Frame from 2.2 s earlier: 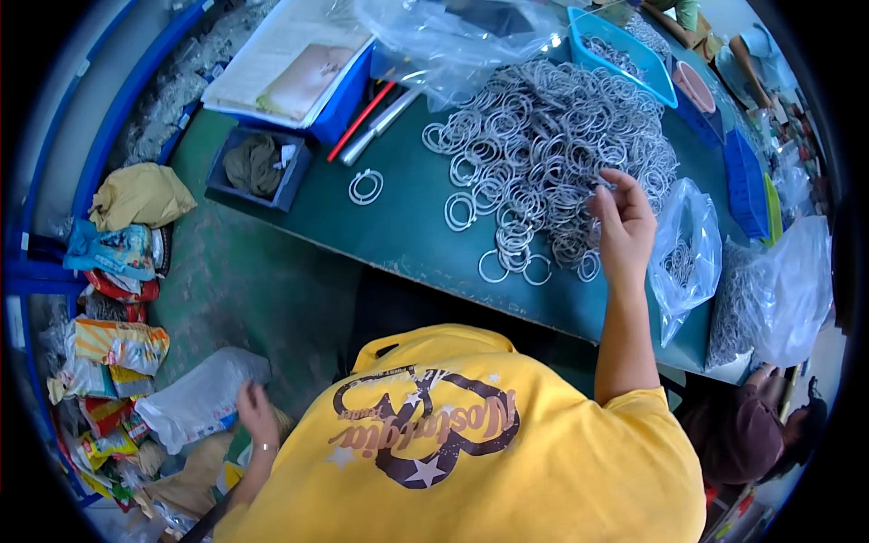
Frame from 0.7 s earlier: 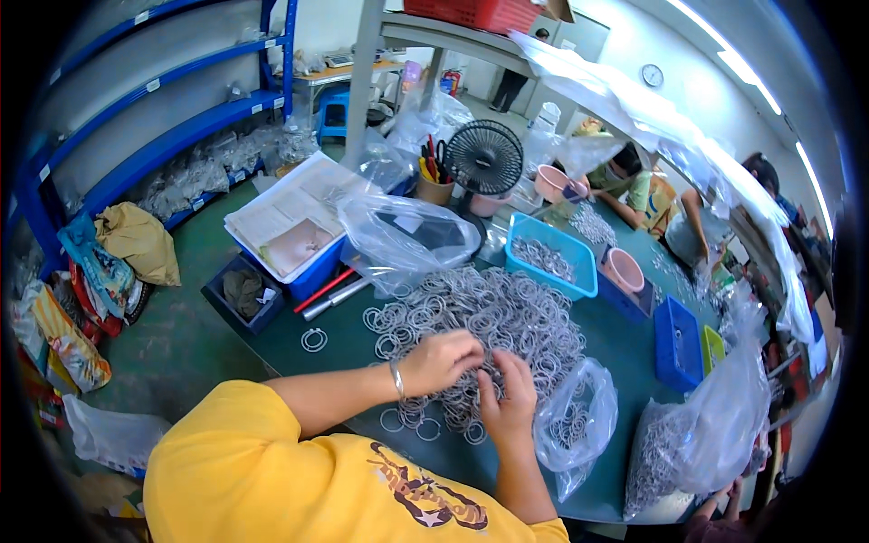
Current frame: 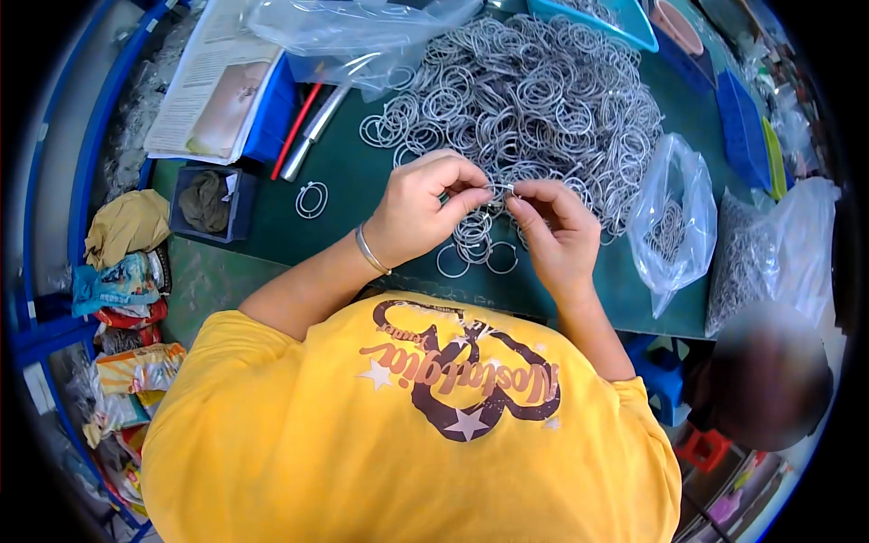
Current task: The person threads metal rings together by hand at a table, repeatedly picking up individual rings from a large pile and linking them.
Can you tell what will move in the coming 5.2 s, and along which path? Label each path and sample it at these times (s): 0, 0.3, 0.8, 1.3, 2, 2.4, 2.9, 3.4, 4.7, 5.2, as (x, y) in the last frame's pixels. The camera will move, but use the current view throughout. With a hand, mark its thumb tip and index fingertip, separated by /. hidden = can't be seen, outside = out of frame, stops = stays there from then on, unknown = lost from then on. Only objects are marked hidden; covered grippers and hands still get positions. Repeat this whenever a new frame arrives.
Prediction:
silver double-ring assembly 1: (500, 191) (507, 203) (505, 211) (512, 218) (509, 212) (506, 209) (508, 207) (504, 213) (502, 217) (500, 225)
left hand: (482, 194)/(479, 184) (490, 201)/(495, 192) (493, 212)/(495, 197) (493, 215)/(496, 202) (485, 197)/(495, 199) (484, 194)/(493, 196) (484, 192)/(495, 192) (485, 200)/(496, 199) (487, 206)/(496, 198) (491, 220)/(502, 215)
right hand: (512, 201)/(517, 190) (514, 211)/(523, 197) (512, 221)/(519, 207) (512, 226)/(518, 212) (501, 237)/(506, 224) (504, 233)/(524, 199) (508, 228)/(523, 214) (503, 236)/(519, 222) (497, 238)/(508, 226) (498, 235)/(510, 199)

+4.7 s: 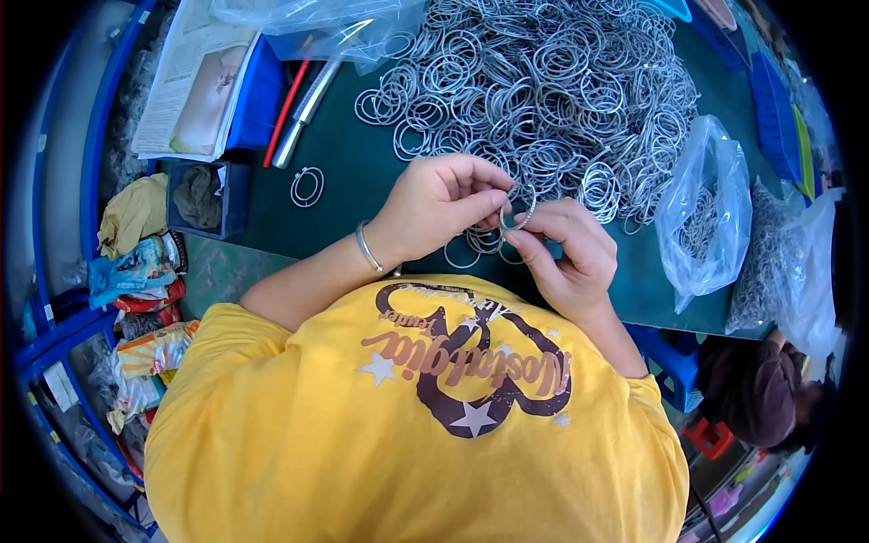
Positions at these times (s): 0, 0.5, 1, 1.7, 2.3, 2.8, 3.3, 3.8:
silver double-ring assembly 2: hidden hidden hidden (434, 115) (488, 170) (498, 186) (499, 179) (513, 208)
left hand: (500, 194)/(510, 184) (504, 209)/(518, 202) (506, 203)/(507, 210) (430, 114)/(435, 94) (463, 154)/(472, 160) (474, 171)/(487, 169) (467, 164)/(477, 164) (470, 174)/(492, 189)
right hand: (510, 232)/(522, 220) (512, 228)/(525, 189) (534, 201)/(533, 196) (550, 202)/(546, 189) (499, 197)/(509, 155) (512, 195)/(519, 175) (533, 192)/(534, 173) (527, 223)/(544, 207)

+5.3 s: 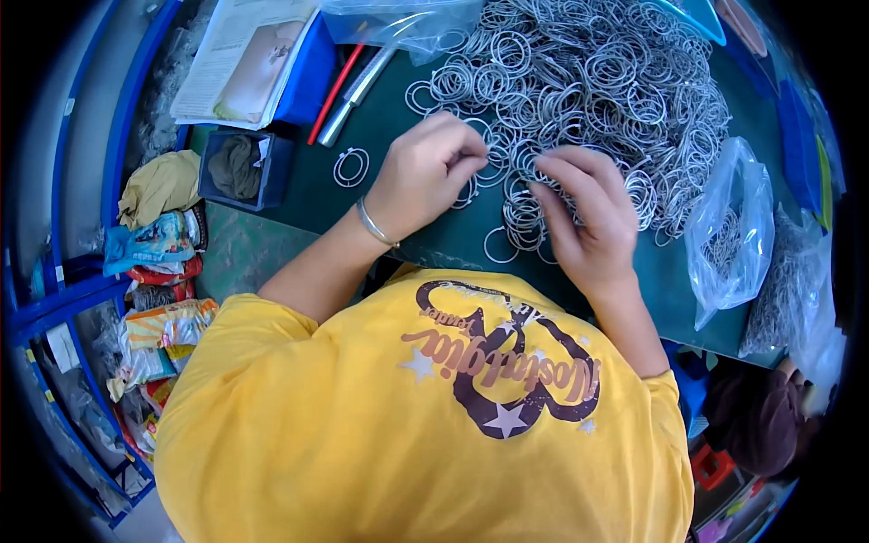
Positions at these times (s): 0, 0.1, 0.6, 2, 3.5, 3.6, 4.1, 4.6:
silver double-ring assembly 3: hidden hidden hidden (549, 172) (544, 190) (549, 189) (546, 194) (555, 198)
left hand: (474, 157)/(476, 145) (496, 163)/(499, 159) (483, 163)/(482, 146) (526, 187)/(528, 141) (528, 199)/(529, 172) (528, 201)/(529, 174) (526, 203)/(527, 182) (528, 212)/(535, 190)
right hand: (547, 183)/(552, 162) (522, 176)/(527, 149) (528, 184)/(533, 166) (530, 215)/(550, 186) (559, 200)/(570, 188) (565, 200)/(575, 188) (559, 201)/(569, 193) (571, 198)/(568, 185)

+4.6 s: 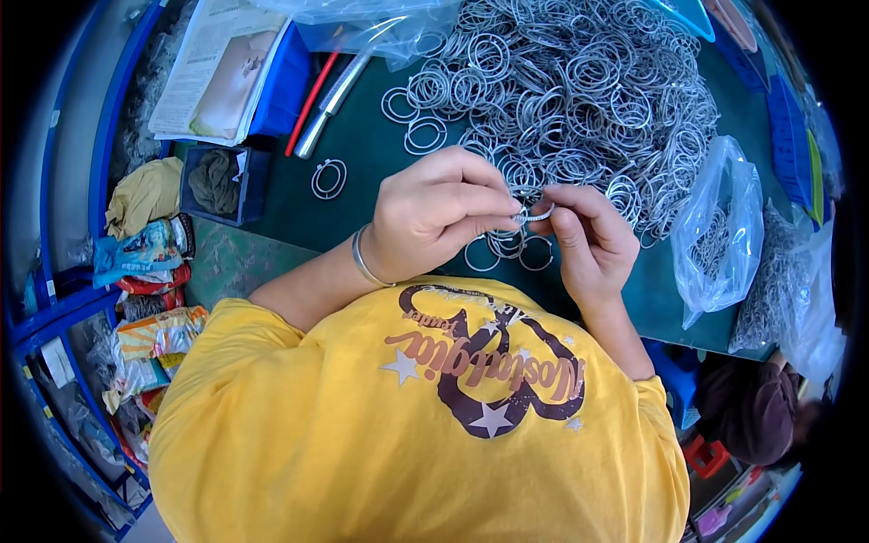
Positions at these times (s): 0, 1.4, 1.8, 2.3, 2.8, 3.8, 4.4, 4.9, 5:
silver double-ring assembly 4: (425, 136) (425, 136) (425, 136) (425, 136) (425, 136) (512, 183) (527, 186) (539, 208) (583, 220)
left hand: (506, 222)/(512, 201) (498, 201)/(499, 180) (496, 200)/(497, 185) outside outside (491, 192)/(490, 152) (492, 187)/(498, 167) (493, 211)/(510, 209) (491, 198)/(503, 185)
right hand: (550, 206)/(548, 193) (545, 215)/(559, 178) (547, 204)/(558, 185) (546, 202)/(536, 197) (552, 207)/(543, 203) (540, 193)/(540, 183) (551, 203)/(555, 192) (554, 215)/(555, 195) (591, 223)/(613, 206)

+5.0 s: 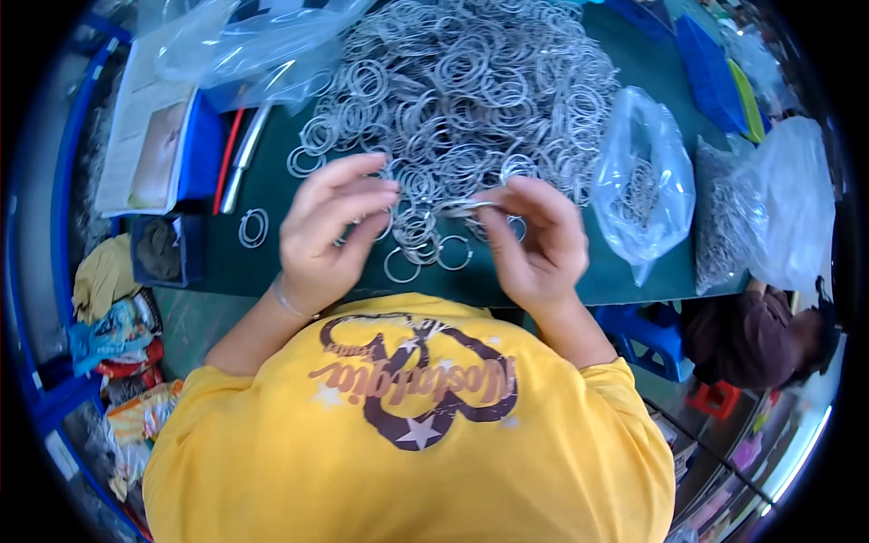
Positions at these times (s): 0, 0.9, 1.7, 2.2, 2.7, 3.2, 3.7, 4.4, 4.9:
silver double-ring assembly 5: hidden (353, 236) (418, 210) (421, 200) (559, 177) hidden hidden hidden hidden
silver double-ring assembly 6: (376, 221) (376, 221) (376, 221) (376, 221) (376, 221) (374, 195) (405, 207) (419, 204) hidden
left hand: (387, 210)/(391, 196) (351, 223)/(344, 211) (380, 198)/(385, 195) (380, 199)/(384, 188) (351, 182)/(353, 174) (375, 208)/(363, 188) (378, 206)/(378, 214) (386, 217)/(388, 206) (357, 180)/(351, 167)
right hand: (487, 208)/(501, 185) (439, 210)/(433, 198) (436, 212)/(436, 198) (462, 182)/(438, 185) (564, 190)/(571, 180) (552, 175)/(559, 158) (434, 208)/(429, 190) (458, 175)/(424, 188) (692, 179)/(699, 170)

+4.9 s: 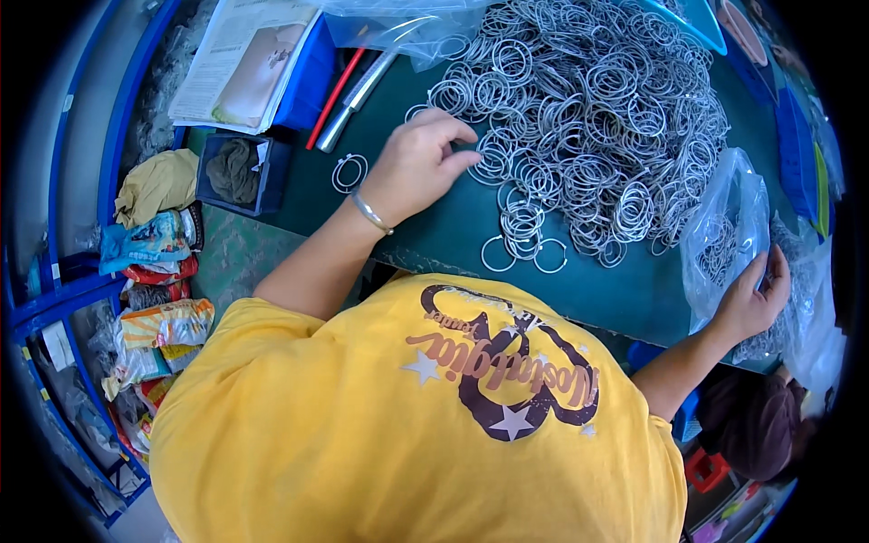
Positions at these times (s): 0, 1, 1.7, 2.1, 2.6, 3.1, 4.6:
silver double-ring assembly 7: (490, 164) (542, 196) (548, 217) hidden hidden hidden hidden
silver double-ring assembly 8: hidden hidden hidden (522, 219) (527, 192) (536, 198) (548, 196)
left hand: (471, 156)/(469, 141) (491, 160)/(494, 171) (516, 203)/(532, 190) (513, 225)/(511, 210) (514, 217)/(515, 209) (509, 195)/(511, 183) (512, 193)/(527, 163)
right hand: (766, 254)/(774, 247) (559, 206)/(566, 194) (572, 201)/(569, 184) (765, 247)/(773, 245) (529, 213)/(539, 200) (539, 207)/(549, 191) (550, 223)/(574, 194)

